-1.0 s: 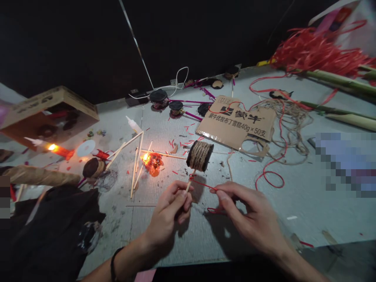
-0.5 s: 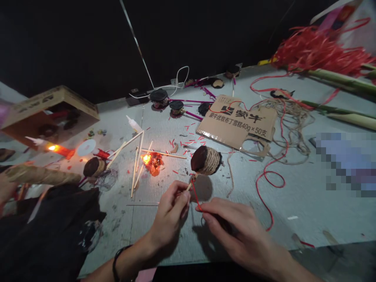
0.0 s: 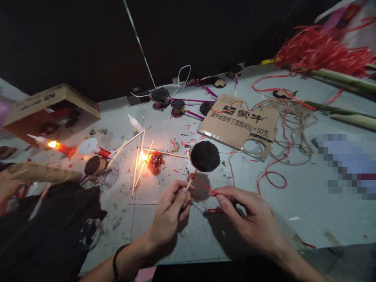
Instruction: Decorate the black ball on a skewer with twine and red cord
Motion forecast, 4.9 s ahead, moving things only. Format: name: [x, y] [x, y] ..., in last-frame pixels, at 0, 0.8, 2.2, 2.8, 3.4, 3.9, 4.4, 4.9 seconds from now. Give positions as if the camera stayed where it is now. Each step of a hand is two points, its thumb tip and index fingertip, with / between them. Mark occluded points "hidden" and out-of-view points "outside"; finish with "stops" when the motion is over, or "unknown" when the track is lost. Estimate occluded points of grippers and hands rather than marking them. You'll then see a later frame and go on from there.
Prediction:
left hand: [188, 186]/[193, 192] [191, 190]/[193, 194] [186, 191]/[191, 201] [186, 192]/[195, 204] [191, 201]/[192, 206] [193, 200]/[189, 204] [192, 201]/[195, 206] [190, 198]/[195, 205]
right hand: [217, 195]/[209, 198] [223, 189]/[215, 191] [211, 188]/[205, 195] [207, 190]/[201, 197] stops

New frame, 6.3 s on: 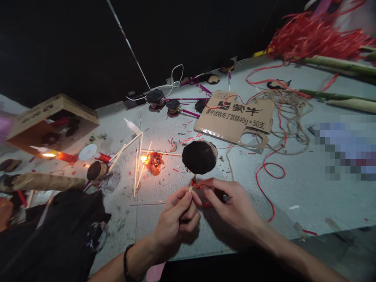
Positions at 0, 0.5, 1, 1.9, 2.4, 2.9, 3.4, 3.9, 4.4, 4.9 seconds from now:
right hand: [202, 188]/[194, 194] [202, 188]/[196, 196] [204, 191]/[196, 195] [202, 188]/[196, 198] [201, 189]/[197, 202] [202, 189]/[194, 196] [203, 188]/[196, 198] [199, 188]/[196, 202] [201, 188]/[194, 197] [201, 185]/[195, 195]

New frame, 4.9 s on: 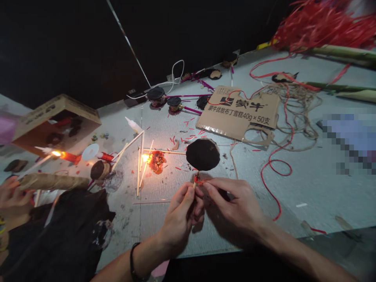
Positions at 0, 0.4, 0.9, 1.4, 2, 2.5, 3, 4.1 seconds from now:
left hand: [192, 186]/[198, 197] [192, 187]/[201, 199] [192, 189]/[200, 205] [195, 194]/[195, 198] [196, 193]/[200, 198] [194, 190]/[200, 199] [194, 194]/[198, 202] [193, 192]/[204, 209]
right hand: [204, 184]/[199, 194] [204, 184]/[202, 199] [203, 185]/[203, 202] [203, 186]/[198, 196] [203, 186]/[199, 199] [202, 185]/[200, 198] [200, 187]/[198, 200] [198, 188]/[204, 208]

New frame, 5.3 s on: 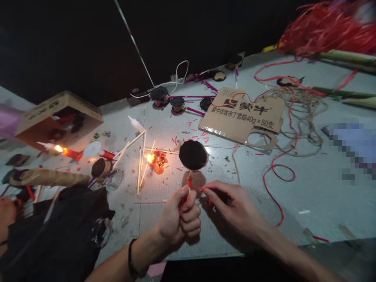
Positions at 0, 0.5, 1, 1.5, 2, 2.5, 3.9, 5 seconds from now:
black twine-wrapped ball on a skewer: [193, 155] [193, 156] [191, 153] [187, 152] [191, 154] [197, 157] [205, 162] [197, 158]
left hand: [187, 188]/[182, 211] [184, 187]/[181, 211] [184, 184]/[182, 205] [186, 188]/[185, 206] [192, 187]/[191, 206] [194, 190]/[192, 206] [195, 191]/[189, 217] [190, 188]/[182, 214]
right hand: [203, 190]/[199, 198] [204, 191]/[201, 198] [218, 184]/[213, 182] [195, 203]/[192, 199] [203, 192]/[203, 199] [201, 195]/[200, 205] [199, 193]/[200, 203] [199, 196]/[197, 201]

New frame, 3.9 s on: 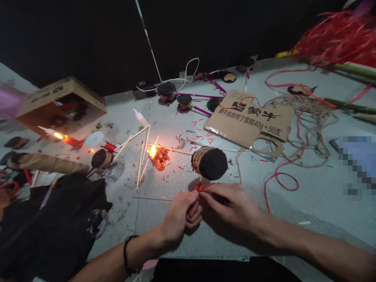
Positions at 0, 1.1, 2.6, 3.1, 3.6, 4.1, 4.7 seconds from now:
black twine-wrapped ball on a skewer: [209, 163] [201, 158] [203, 157] [201, 159] [203, 160] [210, 163] [209, 161]
left hand: [197, 190]/[189, 216] [192, 187]/[182, 213] [190, 184]/[181, 209] [190, 184]/[181, 211] [190, 187]/[181, 212] [194, 191]/[185, 216] [195, 189]/[195, 211]
right hand: [201, 193]/[200, 203] [202, 196]/[198, 201] [206, 203]/[205, 206] [206, 204]/[205, 208] [205, 203]/[204, 208] [204, 198]/[198, 198] [206, 207]/[204, 205]

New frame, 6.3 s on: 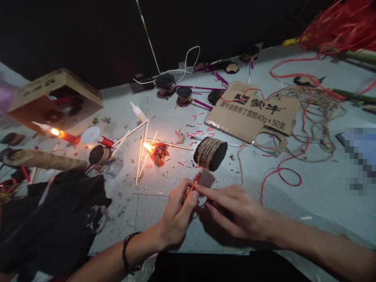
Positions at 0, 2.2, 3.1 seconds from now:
black twine-wrapped ball on a skewer: [210, 154] [227, 168] [224, 167]

